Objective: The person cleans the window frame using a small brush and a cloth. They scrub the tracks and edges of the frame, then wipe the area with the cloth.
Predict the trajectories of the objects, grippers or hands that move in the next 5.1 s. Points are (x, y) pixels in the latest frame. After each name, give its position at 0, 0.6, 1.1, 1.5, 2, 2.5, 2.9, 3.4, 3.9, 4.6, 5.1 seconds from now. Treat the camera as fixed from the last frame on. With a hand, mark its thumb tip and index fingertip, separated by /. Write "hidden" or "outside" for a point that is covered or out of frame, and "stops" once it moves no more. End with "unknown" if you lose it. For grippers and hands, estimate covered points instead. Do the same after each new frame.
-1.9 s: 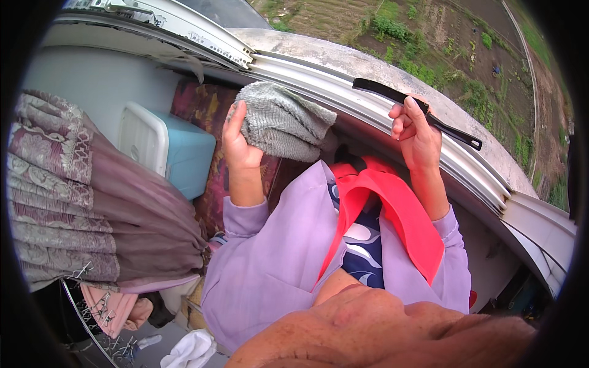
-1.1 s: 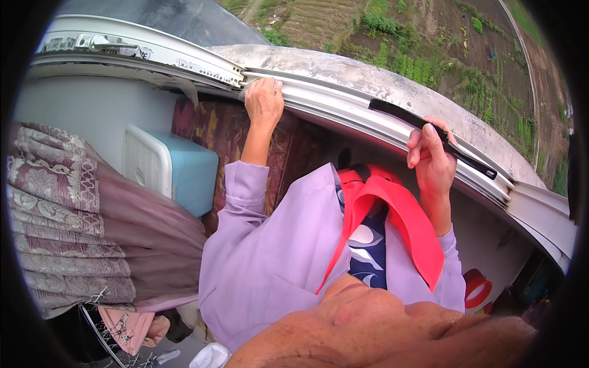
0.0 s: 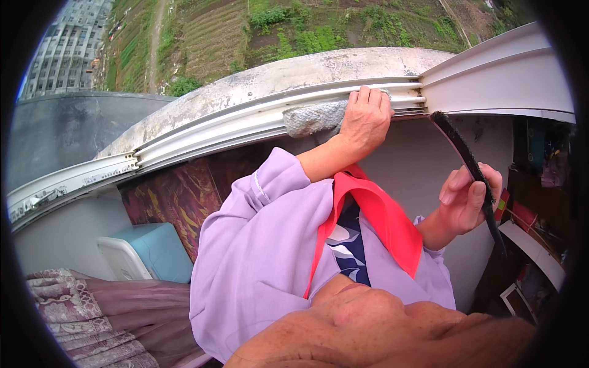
gray cleaning cloth: (315, 121) (413, 109) (244, 160) (155, 175) (167, 168) (179, 161) (273, 121) (372, 93) (425, 150) (338, 137) (305, 145)
small black brush: (474, 175) (483, 182) (436, 125) (373, 90) (362, 86) (373, 87) (435, 120) (478, 177) (470, 151) (339, 106) (305, 115)
sliding glass window sash: (69, 184) (69, 184) (69, 184) (69, 184) (69, 184) (69, 184) (69, 184) (69, 184) (69, 184) (69, 184) (78, 161)
sliding mesh window screen: (74, 201) (74, 201) (74, 201) (74, 201) (74, 201) (74, 201) (74, 201) (74, 201) (74, 201) (74, 201) (75, 183)
left hand: (390, 113)/(383, 102) (424, 96)/(427, 96) (214, 149)/(221, 135) (138, 175)/(140, 168) (156, 142)/(154, 143) (207, 121)/(203, 123) (321, 97)/(317, 97) (421, 83)/(414, 82) (433, 155)/(428, 152) (117, 160)/(109, 171) (115, 157)/(103, 176)
right hand: (483, 185)/(477, 165) (488, 183)/(484, 166) (449, 133)/(435, 108) (382, 90)/(366, 74) (364, 86)/(355, 74) (370, 85)/(360, 74) (435, 116)/(424, 103) (481, 175)/(476, 162) (474, 149)/(470, 135) (359, 106)/(337, 100) (321, 112)/(302, 108)

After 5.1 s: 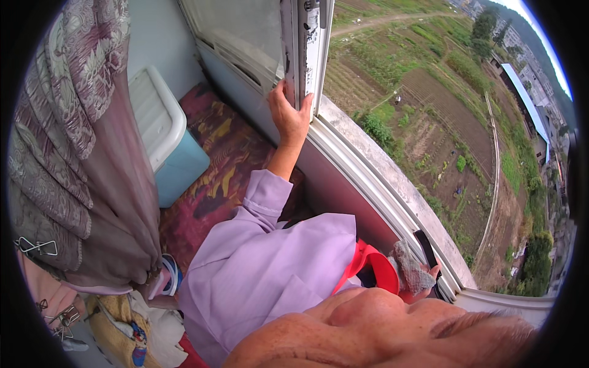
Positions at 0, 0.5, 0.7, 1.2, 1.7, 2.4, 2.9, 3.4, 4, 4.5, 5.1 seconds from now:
gray cleaning cloth: (411, 269) (404, 275) (404, 277) (405, 278) (411, 274) (422, 297) (402, 316) (404, 316) (418, 310) (426, 305) (422, 312)
small black brush: (431, 258) (428, 274) (428, 275) (428, 276) (434, 268) (451, 293) (427, 326) (430, 324) (446, 308) (451, 302) (448, 307)
sliding glass window sash: (313, 48) (305, 60) (305, 59) (327, 68) (411, 69) (502, 228) (497, 254) (492, 254) (487, 266) stops
sliding mesh window screen: (287, 46) (283, 52) (282, 52) (304, 62) (377, 73) (490, 211) (483, 242) (486, 245) (477, 253) (485, 248) (484, 238)
left hand: (309, 94)/(284, 81) (311, 96)/(286, 84) (311, 97)/(286, 85) (330, 114)/(304, 96) (361, 153)/(343, 127) (410, 247)/(425, 214) (418, 264)/(445, 239) (418, 268)/(442, 239) (413, 287)/(424, 282) (420, 274)/(421, 267) (417, 269)/(421, 260)
right hand: (440, 265)/(433, 254) (434, 275)/(430, 264) (434, 276)/(431, 265) (435, 276)/(432, 265) (437, 280)/(434, 267) (448, 302)/(447, 289) (431, 330)/(432, 321) (430, 329)/(431, 319) (441, 322)/(441, 311) (444, 313)/(443, 302) (445, 317)/(445, 305)

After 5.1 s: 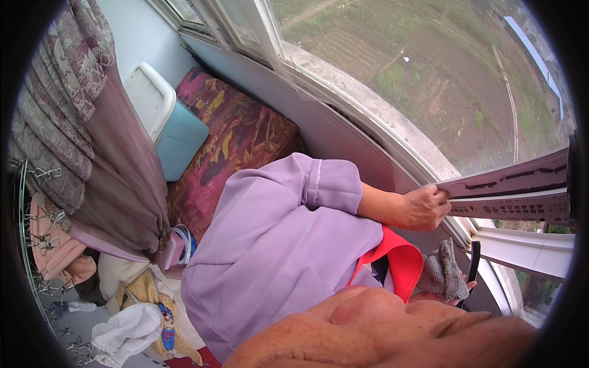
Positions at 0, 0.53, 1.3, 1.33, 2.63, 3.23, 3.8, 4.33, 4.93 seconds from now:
gray cleaning cloth: (444, 274) (433, 267) (384, 190) (384, 190) (390, 174) (400, 169) (339, 142) (283, 121) (270, 90)
small black brush: (473, 269) (464, 278) (463, 270) (463, 273) (431, 184) (436, 187) (441, 191) (447, 197) (456, 203)
sliding mesh window screen: (506, 178) (465, 153) (465, 153) (465, 153) (487, 158) (492, 172) (494, 183) (507, 194) (520, 203)
left hand: (432, 219)/(436, 208) (415, 242)/(428, 228) (390, 195)/(392, 185) (392, 198)/(392, 186) (390, 165)/(397, 159) (403, 176)/(408, 171) (360, 141)/(364, 134) (325, 111)/(325, 105) (264, 69)/(263, 66)
right hand: (470, 281)/(469, 267) (466, 286)/(465, 272) (464, 267)/(465, 260) (465, 265)/(468, 256) (418, 178)/(427, 184) (422, 178)/(430, 177) (426, 182)/(429, 184) (433, 190)/(436, 191) (441, 194)/(442, 197)

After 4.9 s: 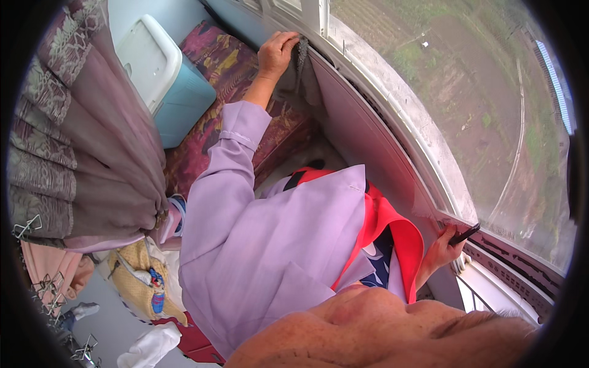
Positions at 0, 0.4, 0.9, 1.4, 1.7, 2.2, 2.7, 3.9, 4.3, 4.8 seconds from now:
gray cleaning cloth: (300, 64) (274, 52) (306, 65) (275, 48) (276, 46) (259, 40) (282, 30) (269, 33) (270, 49) (296, 43)
small black brush: (463, 236) (466, 238) (472, 250) (478, 256) hidden hidden hidden hidden hidden (482, 262)
sliding mesh window screen: (515, 259) (514, 260) (503, 254) (478, 167) (478, 167) (478, 157) (477, 154) (483, 165) (489, 164) (490, 165)
left hand: (297, 38)/(296, 35) (267, 16)/(265, 12) (309, 49)/(308, 44) (265, 18)/(264, 15) (265, 27)/(264, 25) (257, 10)/(253, 7) (279, 24)/(276, 22) (270, 15)/(267, 14) (258, 9)/(255, 8) (292, 31)/(289, 29)
right hand: (453, 223)/(453, 224) (455, 227)/(453, 228) (460, 242)/(454, 246) (460, 247)/(452, 254) (464, 252)/(459, 256) (463, 255)/(461, 258) (464, 254)/(463, 259) (461, 253)/(459, 260) (463, 251)/(463, 256) (462, 252)/(461, 256)

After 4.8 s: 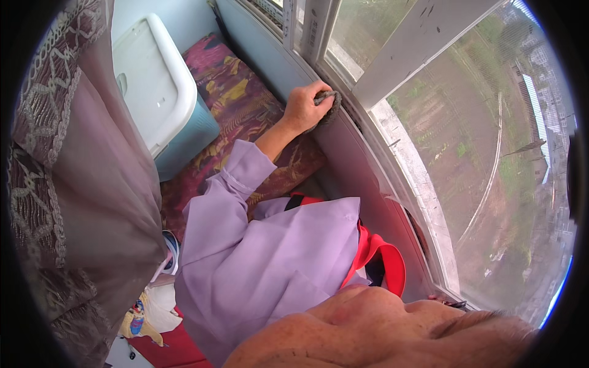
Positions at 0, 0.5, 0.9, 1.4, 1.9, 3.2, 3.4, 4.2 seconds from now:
gray cleaning cloth: (329, 105) (319, 102) (310, 141) (322, 141) (323, 171) (366, 244) (371, 254) (406, 290)
small black brush: (457, 305) (438, 311) (435, 312) (433, 302) (388, 222) (379, 209) (402, 269) (407, 336)
sliding mesh window screen: (474, 230) (476, 322) (486, 327) (485, 315) (519, 240) (459, 143) stops
left hand: (327, 90)/(324, 85) (324, 93)/(321, 86) (307, 97)/(306, 92) (325, 110)/(323, 106) (323, 152)/(322, 146) (371, 236)/(378, 231) (385, 243)/(389, 240) (424, 277)/(426, 274)
right hand: (441, 297)/(440, 300) (437, 298)/(442, 296) (437, 295)/(443, 291) (432, 285)/(433, 280) (394, 231)/(418, 210) (381, 223)/(387, 221) (402, 268)/(406, 267) (413, 325)/(419, 319)

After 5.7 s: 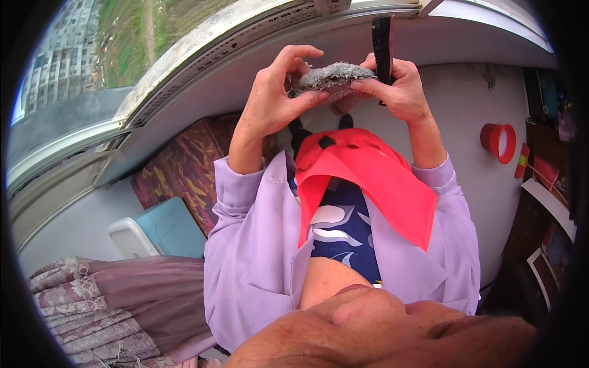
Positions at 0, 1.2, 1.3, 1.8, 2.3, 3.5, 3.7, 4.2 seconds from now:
gray cleaning cloth: (333, 81) (335, 102) (321, 96) (285, 22) (287, 33) (292, 28) (280, 40) (301, 69)
small black brush: (382, 55) (419, 62) (403, 58) (406, 57) (413, 59) (378, 41) (353, 36) (342, 76)
left hand: (324, 95)/(318, 66) (308, 131)/(319, 87) (292, 120)/(303, 79) (310, 27)/(305, 13) (302, 40)/(299, 24) (305, 43)/(305, 32) (298, 52)/(298, 35) (277, 70)/(294, 40)
right hand: (354, 84)/(354, 72) (392, 55)/(390, 56) (383, 53)/(382, 52) (384, 50)/(378, 45) (390, 54)/(384, 50) (360, 52)/(361, 43) (359, 48)/(354, 36) (345, 66)/(323, 28)

